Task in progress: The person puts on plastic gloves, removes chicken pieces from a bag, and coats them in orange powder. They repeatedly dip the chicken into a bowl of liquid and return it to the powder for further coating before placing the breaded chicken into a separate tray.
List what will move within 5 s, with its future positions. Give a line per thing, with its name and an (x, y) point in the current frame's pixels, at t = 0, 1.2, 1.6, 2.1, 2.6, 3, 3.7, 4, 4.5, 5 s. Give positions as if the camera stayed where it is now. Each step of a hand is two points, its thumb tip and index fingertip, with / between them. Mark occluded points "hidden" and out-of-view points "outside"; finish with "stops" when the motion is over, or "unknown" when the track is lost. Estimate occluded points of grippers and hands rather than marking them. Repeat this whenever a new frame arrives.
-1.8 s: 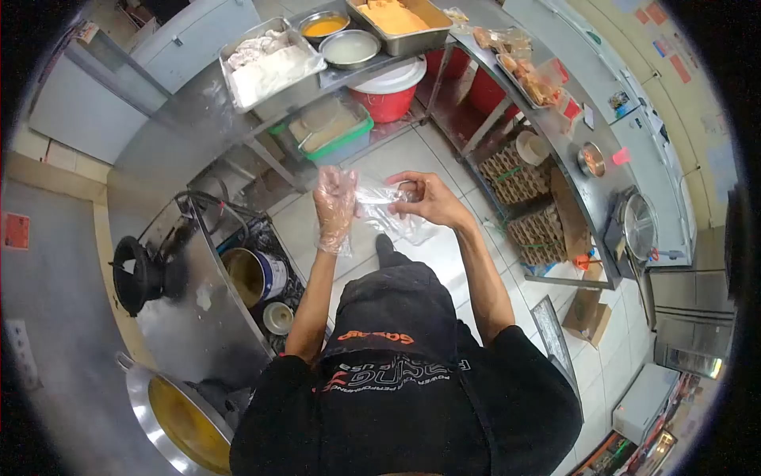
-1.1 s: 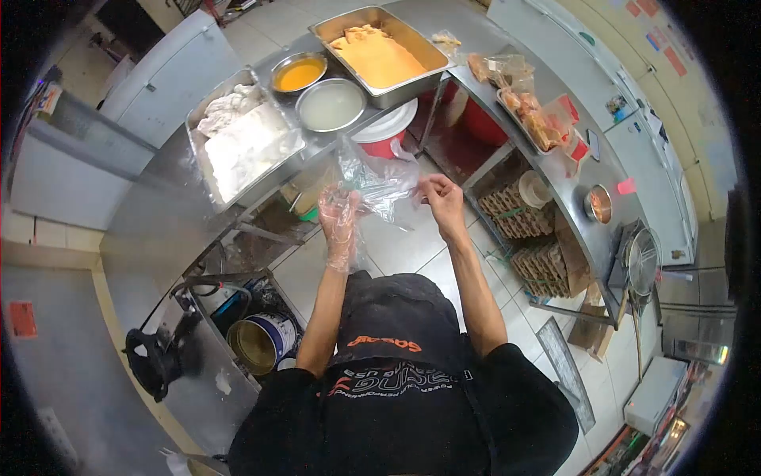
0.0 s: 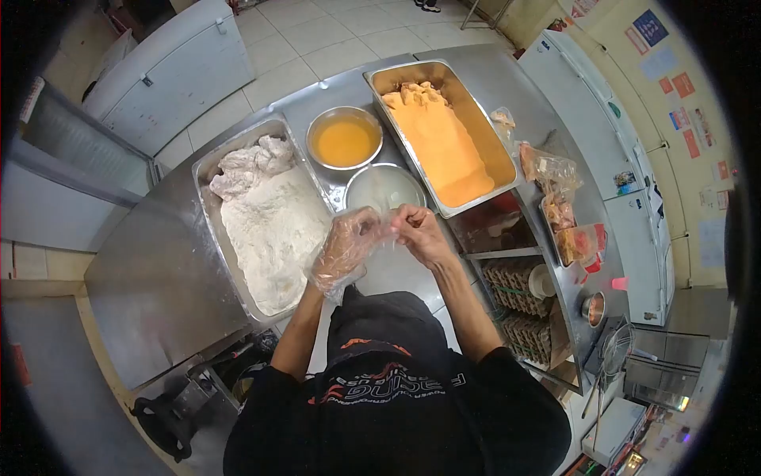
left hand: (389, 228)/(376, 228) (481, 127)/(475, 122) (457, 120)/(453, 114) (460, 104)/(454, 100) (475, 114)/(471, 115) (496, 119)/(488, 119) (442, 115)/(437, 116) (434, 118)/(424, 117) (450, 131)/(442, 133) (470, 109)/(466, 107)
right hand: (394, 225)/(395, 228) (483, 124)/(479, 128) (485, 112)/(481, 113) (475, 106)/(479, 112) (490, 107)/(495, 116) (495, 115)/(501, 120) (468, 111)/(465, 116) (437, 132)/(439, 145) (454, 130)/(451, 134) (503, 112)/(499, 114)

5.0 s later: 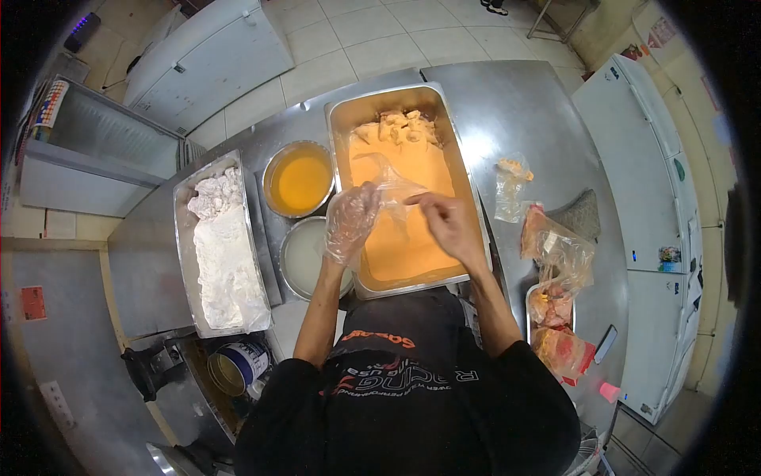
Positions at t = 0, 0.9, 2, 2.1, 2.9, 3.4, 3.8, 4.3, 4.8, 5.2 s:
left hand: (375, 194)/(373, 190) (385, 216)/(386, 215) (355, 246)/(362, 232) (367, 232)/(374, 213) (375, 225)/(372, 220) (432, 210)/(430, 200) (384, 185)/(374, 172) (371, 144)/(362, 130) (366, 154)/(347, 150) (387, 215)/(379, 210)
right hand: (430, 202)/(424, 203) (370, 171)/(395, 160) (366, 200)/(377, 193) (361, 200)/(375, 192) (426, 181)/(431, 160) (480, 125)/(470, 102) (426, 189)/(428, 173) (387, 115)/(406, 103) (371, 166)/(372, 154) (405, 169)/(432, 158)

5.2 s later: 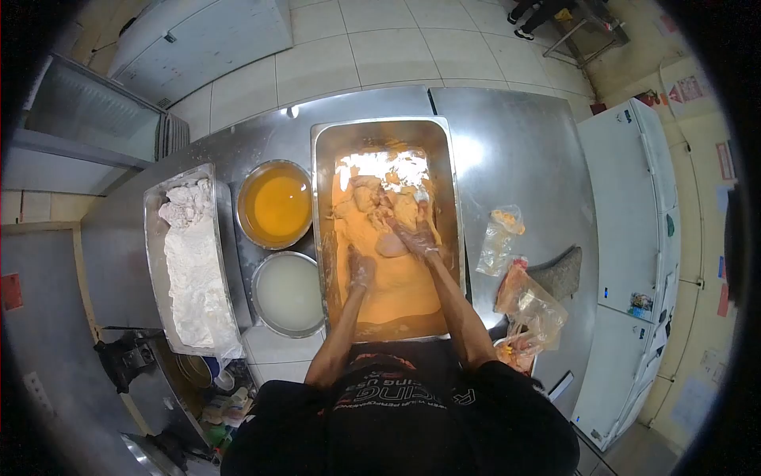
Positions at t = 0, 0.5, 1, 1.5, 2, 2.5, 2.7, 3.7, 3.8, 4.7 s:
left hand: (366, 259)/(359, 250) (367, 290)/(362, 279) (369, 305)/(365, 297) (348, 177)/(337, 165) (352, 194)/(345, 187) (363, 242)/(352, 240) (371, 269)/(358, 262) (371, 285)/(362, 276) (374, 279)/(367, 273) (358, 218)/(346, 204)
right hand: (393, 222)/(424, 206) (407, 287)/(416, 279) (409, 298)/(412, 299) (387, 192)/(403, 168) (365, 208)/(366, 172) (389, 225)/(396, 225) (404, 272)/(422, 252) (417, 269)/(423, 278) (401, 267)/(409, 276) (366, 239)/(363, 198)

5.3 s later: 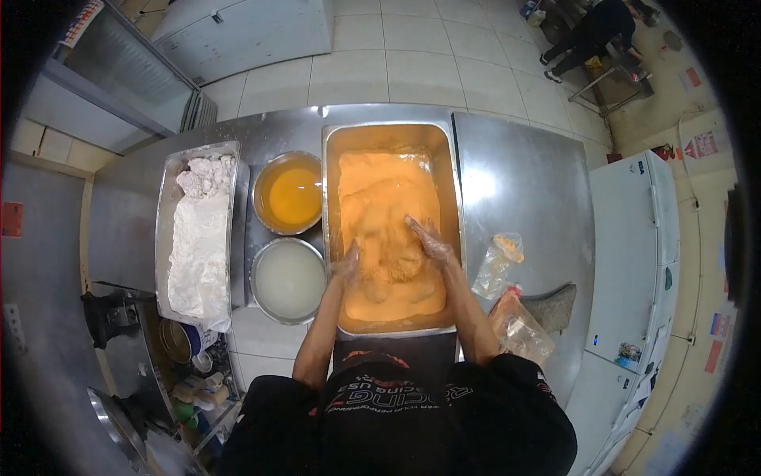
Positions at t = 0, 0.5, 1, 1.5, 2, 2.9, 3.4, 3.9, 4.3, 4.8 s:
left hand: (358, 247)/(363, 247) (366, 267)/(360, 256) (368, 269)/(357, 261) (359, 196)/(353, 186) (356, 207)/(353, 207) (366, 263)/(360, 262) (378, 266)/(374, 268) (368, 276)/(367, 277) (367, 250)/(363, 250) (370, 211)/(367, 203)
right hand: (408, 225)/(412, 225) (409, 247)/(403, 249) (419, 259)/(419, 260) (410, 197)/(427, 182) (377, 195)/(396, 176) (402, 246)/(415, 242) (412, 245)/(416, 241) (420, 273)/(418, 276) (409, 248)/(406, 250) (383, 210)/(388, 186)

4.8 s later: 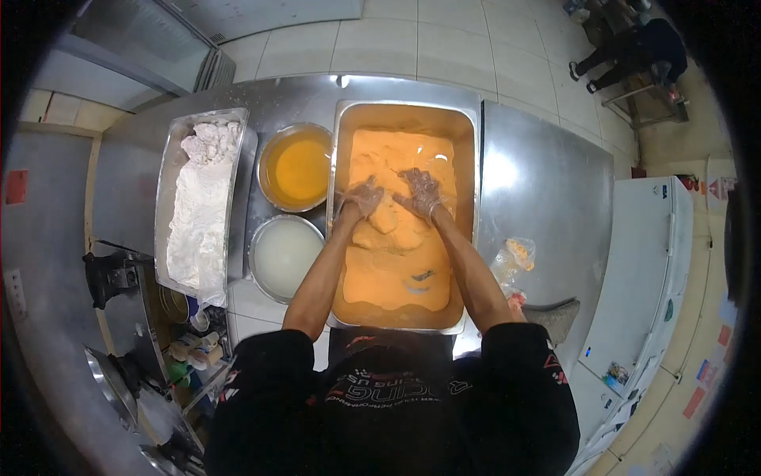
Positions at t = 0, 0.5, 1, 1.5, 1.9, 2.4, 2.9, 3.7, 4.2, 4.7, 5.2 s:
chicken drumstick: hidden (375, 238) (378, 219) (400, 205) (409, 190) (270, 148) (300, 172) (325, 138) (381, 178) stops
large chicken piece: hidden (421, 238) (430, 227) (425, 208) (432, 184) (307, 141) (335, 166) (376, 116) (427, 171) stops
chicken piece: hidden hidden hidden hidden hidden hidden hidden hidden (376, 261) (409, 257) (408, 251)
left hand: (381, 196)/(378, 186) (392, 245)/(385, 218) (394, 231)/(386, 215) (401, 211)/(401, 201) (397, 193)/(399, 185) (252, 154)/(252, 147) (276, 174)/(275, 166) (274, 131)/(270, 126) (372, 219)/(374, 211) (375, 241)/(373, 227) (381, 237)/(379, 227)
right hand: (394, 198)/(403, 172) (406, 253)/(414, 230) (428, 227)/(429, 221) (425, 217)/(429, 213) (425, 195)/(422, 188) (282, 136)/(280, 136) (314, 176)/(316, 176) (315, 123)/(318, 127) (383, 234)/(395, 221) (394, 269)/(410, 245) (402, 253)/(417, 248)

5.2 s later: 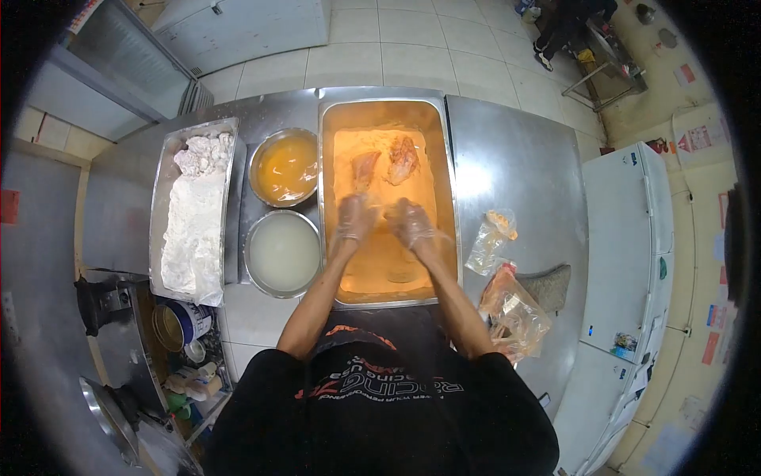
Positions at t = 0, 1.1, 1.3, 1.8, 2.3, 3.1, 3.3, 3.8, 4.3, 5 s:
small chicken piece: (361, 219) (283, 132) (282, 155) (282, 167) (257, 144) (361, 146) (361, 146) (361, 146) (361, 146) hidden
chicken piece: (396, 218) (292, 129) (283, 149) (296, 159) (278, 158) (387, 155) (387, 155) (387, 155) (387, 155) hidden
chicken piece: hidden hidden hidden hidden hidden (369, 235) (370, 236) (368, 223) (367, 209) (263, 162)
chicken piece: hidden hidden hidden hidden hidden (416, 234) (423, 235) (401, 220) (389, 212) (284, 154)
left hand: (370, 207)/(366, 200) (259, 133)/(257, 130) (266, 153)/(264, 147) (262, 166)/(261, 162) (238, 136)/(240, 135) (385, 249)/(377, 238) (381, 247)/(374, 235) (384, 221)/(374, 200) (380, 210)/(372, 198) (263, 163)/(258, 160)
right hand: (391, 217)/(404, 212) (286, 119)/(293, 114) (278, 143)/(282, 134) (295, 154)/(299, 148) (273, 144)/(281, 143) (423, 225)/(428, 220) (426, 240)/(427, 234) (401, 216)/(405, 216) (399, 206)/(402, 207) (286, 147)/(292, 140)

